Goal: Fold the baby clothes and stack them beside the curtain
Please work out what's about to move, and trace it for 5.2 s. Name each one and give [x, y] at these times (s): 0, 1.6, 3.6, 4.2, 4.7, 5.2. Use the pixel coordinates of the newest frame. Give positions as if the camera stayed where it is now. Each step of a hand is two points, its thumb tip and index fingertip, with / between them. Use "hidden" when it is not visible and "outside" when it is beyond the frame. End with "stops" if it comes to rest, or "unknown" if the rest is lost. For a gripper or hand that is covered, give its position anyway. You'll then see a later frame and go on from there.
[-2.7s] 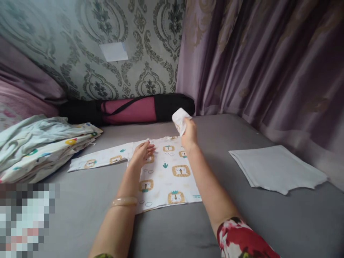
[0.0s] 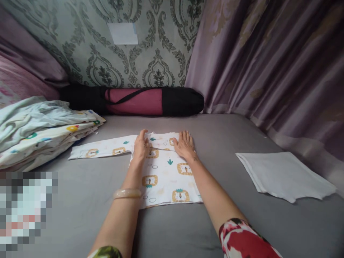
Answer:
white lion-print baby shirt: [167, 169] [159, 167] [160, 166] [163, 172] [164, 170] [166, 168]
left hand: [147, 140]/[148, 131] [94, 149]/[87, 150] [111, 113]/[111, 111] [152, 117]/[150, 112] [138, 134]/[140, 131] [142, 138]/[139, 141]
right hand: [174, 138]/[181, 132] [155, 144]/[158, 136] [129, 155]/[130, 137] [176, 129]/[167, 133] [178, 130]/[174, 132] [175, 138]/[174, 133]

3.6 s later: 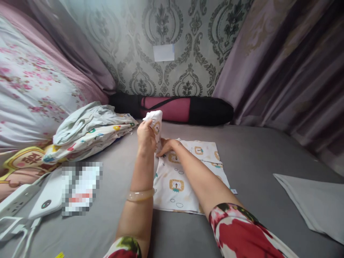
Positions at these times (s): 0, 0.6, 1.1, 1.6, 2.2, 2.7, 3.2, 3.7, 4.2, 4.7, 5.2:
white lion-print baby shirt: [187, 173] [193, 180] [189, 178] [190, 177] [190, 177] [190, 178] [189, 177] stops
left hand: [152, 119]/[152, 117] [186, 125]/[184, 120] [168, 139]/[168, 136] [169, 143]/[166, 145] [170, 141]/[166, 144] [169, 142]/[164, 145] [167, 142]/[164, 145] [165, 143]/[162, 145] [184, 148]/[181, 142] [180, 147]/[171, 140] [180, 147]/[171, 140]
right hand: [157, 158]/[158, 141] [204, 138]/[194, 141] [205, 140]/[200, 141] [201, 147]/[201, 143] [202, 144]/[203, 144] [206, 144]/[204, 147] unknown

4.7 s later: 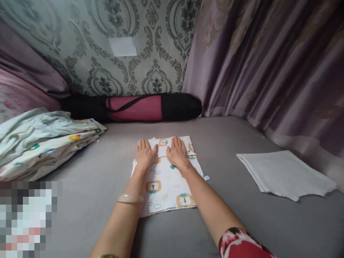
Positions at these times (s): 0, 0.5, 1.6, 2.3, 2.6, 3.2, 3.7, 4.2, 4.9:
left hand: [156, 145]/[146, 140] [155, 146]/[146, 141] [157, 150]/[156, 142] [143, 160]/[140, 147] [141, 160]/[137, 145] [137, 162]/[135, 145] [138, 159]/[140, 146] [143, 160]/[144, 152] [165, 182]/[169, 171]
right hand: [169, 147]/[173, 138] [178, 145]/[183, 138] [176, 147]/[173, 141] [166, 150]/[165, 142] [152, 150]/[152, 140] [137, 150]/[139, 141] [146, 144]/[146, 137] [177, 147]/[179, 139] [170, 200]/[165, 180]

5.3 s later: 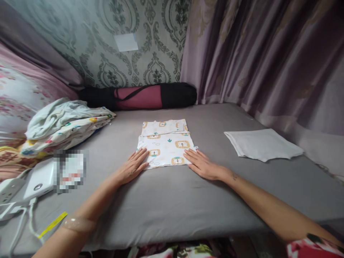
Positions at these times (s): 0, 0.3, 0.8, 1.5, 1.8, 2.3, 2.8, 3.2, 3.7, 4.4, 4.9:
left hand: [147, 165]/[149, 152] [140, 169]/[144, 168] [138, 165]/[145, 164] [140, 161]/[142, 159] [138, 159]/[144, 155] [129, 168]/[139, 161] [139, 138]/[140, 142] [142, 131]/[144, 133] [143, 133]/[144, 133] [153, 133]/[152, 129] [167, 140]/[167, 133]
right hand: [188, 166]/[181, 156] [200, 163]/[193, 161] [202, 160]/[191, 157] [199, 156]/[192, 154] [200, 153]/[192, 151] [210, 159]/[198, 157] [197, 139]/[196, 139] [191, 126]/[189, 127] [188, 126]/[189, 127] [182, 127]/[183, 124] [169, 139]/[166, 131]

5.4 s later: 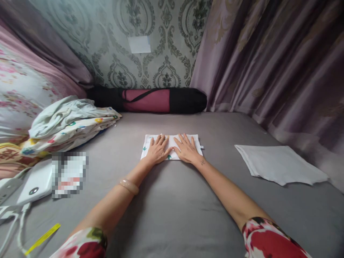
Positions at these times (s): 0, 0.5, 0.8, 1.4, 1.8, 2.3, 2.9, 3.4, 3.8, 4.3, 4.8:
left hand: [172, 147]/[169, 137] [176, 155]/[171, 141] [173, 152]/[168, 138] [154, 146]/[155, 138] [144, 147]/[143, 140] [145, 147]/[144, 140] [144, 147]/[144, 140] [142, 145]/[142, 140] [141, 145]/[142, 140] [139, 143]/[141, 139] [142, 145]/[145, 140]
right hand: [174, 147]/[174, 138] [177, 146]/[174, 140] [177, 145]/[175, 138] [185, 140]/[185, 133] [189, 143]/[192, 136] [180, 144]/[183, 136] [168, 143]/[172, 135] [157, 143]/[161, 135] [152, 144]/[156, 135] [140, 145]/[144, 137] [158, 142]/[161, 134]

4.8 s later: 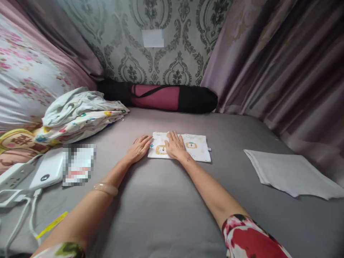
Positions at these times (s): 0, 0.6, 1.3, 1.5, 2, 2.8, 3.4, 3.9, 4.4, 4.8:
white lion-print baby shirt: [180, 147] [179, 147] [178, 146] [179, 147] [178, 147] [185, 133] [183, 153] [179, 152] [178, 152] [183, 153]
left hand: [149, 142]/[152, 137] [152, 146]/[153, 139] [152, 146]/[153, 140] [154, 140]/[154, 141] [160, 137]/[162, 132] [162, 122]/[161, 122] [151, 165]/[160, 164] [159, 152]/[162, 147] stops
right hand: [166, 140]/[169, 132] [179, 141]/[183, 135] [194, 145]/[198, 138] [194, 143]/[197, 138] [198, 138]/[198, 135] [211, 129]/[210, 127] [221, 171]/[207, 168] [195, 149]/[197, 140] [195, 147]/[198, 140] [181, 150]/[184, 141]

